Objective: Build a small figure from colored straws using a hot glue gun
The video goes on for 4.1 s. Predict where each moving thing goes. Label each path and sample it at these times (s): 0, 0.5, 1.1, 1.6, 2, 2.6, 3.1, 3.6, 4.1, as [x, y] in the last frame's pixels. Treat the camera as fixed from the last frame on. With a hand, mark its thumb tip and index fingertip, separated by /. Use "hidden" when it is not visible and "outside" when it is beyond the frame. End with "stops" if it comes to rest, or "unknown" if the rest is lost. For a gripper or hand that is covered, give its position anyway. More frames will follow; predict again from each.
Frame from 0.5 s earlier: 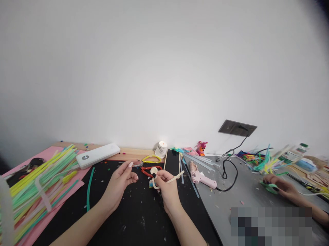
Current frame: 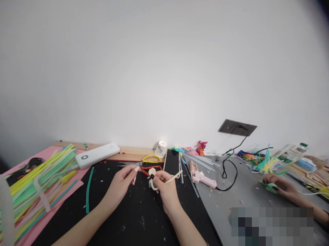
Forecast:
left hand: [140, 167]/[140, 175] [140, 167]/[140, 167] [140, 169]/[137, 176] [137, 170]/[137, 170] [132, 178]/[133, 180] [132, 180]/[131, 185] [133, 169]/[139, 176] [140, 169]/[137, 174] [137, 167]/[137, 169]

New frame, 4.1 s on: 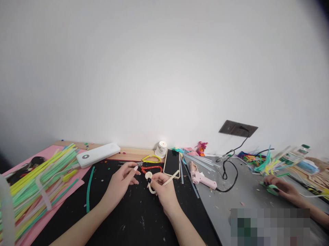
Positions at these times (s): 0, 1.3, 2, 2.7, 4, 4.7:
cream coiled pipe cleaner: [149, 176] [148, 176] [150, 176] [150, 175] [145, 182] [144, 179]
left hand: [137, 167]/[137, 169] [130, 180]/[127, 186] [131, 179]/[131, 184] [142, 174]/[142, 170] [145, 182]/[147, 178] [144, 179]/[147, 175]
right hand: [149, 179]/[150, 181] [148, 180]/[150, 182] [150, 179]/[151, 182] [150, 178]/[151, 181] [144, 185]/[147, 188] [146, 186]/[147, 185]

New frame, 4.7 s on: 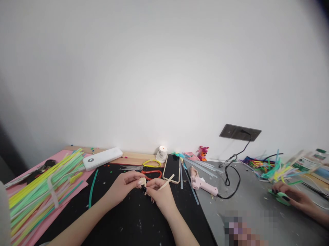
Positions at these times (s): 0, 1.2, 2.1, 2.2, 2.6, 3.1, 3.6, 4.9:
left hand: [142, 182]/[145, 178] [143, 184]/[146, 179] [143, 185]/[144, 183] [144, 186]/[144, 184] [144, 186]/[148, 182] [143, 185]/[148, 178] [143, 182]/[147, 174] [137, 169]/[132, 177]
right hand: [144, 188]/[146, 188] [151, 180]/[151, 188] [149, 182]/[149, 190] [148, 182]/[149, 190] [152, 180]/[153, 187] [153, 180]/[153, 187] [153, 181]/[152, 188] [152, 184]/[150, 191]

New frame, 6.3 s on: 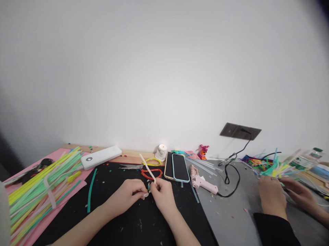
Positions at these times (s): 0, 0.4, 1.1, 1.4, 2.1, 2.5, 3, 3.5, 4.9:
cream coiled pipe cleaner: [151, 175] [144, 180] [142, 176] [142, 175] [143, 175] [143, 175] [143, 175] [143, 174] [144, 177]
pink hot glue gun: [200, 182] [201, 179] [197, 171] [190, 173] [166, 178] [167, 179] [166, 179] [165, 181] [168, 178]
left hand: [146, 191]/[146, 200] [144, 180]/[144, 179] [144, 176]/[142, 174] [144, 175]/[142, 174] [144, 174]/[143, 173] [144, 175]/[144, 173] [144, 174]/[144, 172] [143, 173]/[144, 172] [145, 176]/[145, 176]
right hand: [152, 184]/[156, 193] [189, 175]/[184, 167] [203, 178]/[201, 174] unknown

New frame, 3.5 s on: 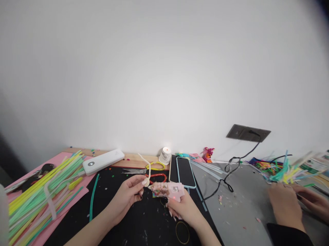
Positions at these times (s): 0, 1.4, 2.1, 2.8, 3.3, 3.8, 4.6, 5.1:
cream coiled pipe cleaner: [147, 182] [148, 185] [148, 186] [149, 187] [149, 189] [148, 185] [150, 190] [153, 197]
pink hot glue gun: [170, 190] [173, 185] [174, 185] [175, 184] [177, 183] [199, 173] [202, 184] [209, 191]
left hand: [147, 181]/[148, 179] [149, 184]/[149, 184] [149, 184]/[149, 184] [150, 184]/[150, 185] [151, 186]/[151, 189] [148, 183]/[149, 184] [151, 190]/[151, 188] [153, 198]/[154, 199]
right hand: [163, 199]/[161, 190] [166, 195]/[166, 196] [167, 193]/[167, 196] [168, 192]/[168, 194] [170, 189]/[166, 183] [193, 177]/[193, 172] [208, 182]/[206, 173] [163, 178]/[163, 188]

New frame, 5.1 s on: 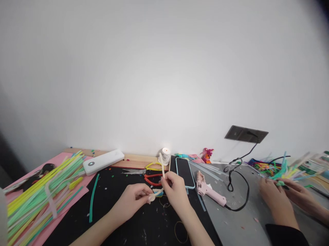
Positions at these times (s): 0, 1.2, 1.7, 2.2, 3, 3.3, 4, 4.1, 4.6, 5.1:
cream coiled pipe cleaner: [153, 196] [148, 182] [147, 180] [149, 186] [149, 189] [150, 188] [149, 187] [149, 187] [143, 178] [141, 177]
small blue, yellow and green pipe-cleaner roll: [159, 195] [159, 195] [159, 195] [159, 195] [159, 195] [159, 195] [159, 195] [159, 195] [159, 189] [163, 180]
left hand: [153, 197]/[154, 198] [148, 182]/[147, 180] [147, 180]/[146, 178] [148, 188]/[147, 185] [148, 191]/[150, 185] [147, 190]/[149, 185] [149, 188]/[150, 185] [149, 189]/[150, 186] [144, 179]/[143, 176] [142, 177]/[141, 174]
right hand: [163, 178]/[163, 187] [155, 191]/[158, 201] [157, 186]/[157, 197] [161, 184]/[164, 194] [161, 186]/[163, 193] [161, 186]/[163, 194] [160, 186]/[161, 195] [161, 185]/[161, 194] [162, 193]/[156, 188] [165, 181]/[165, 175]

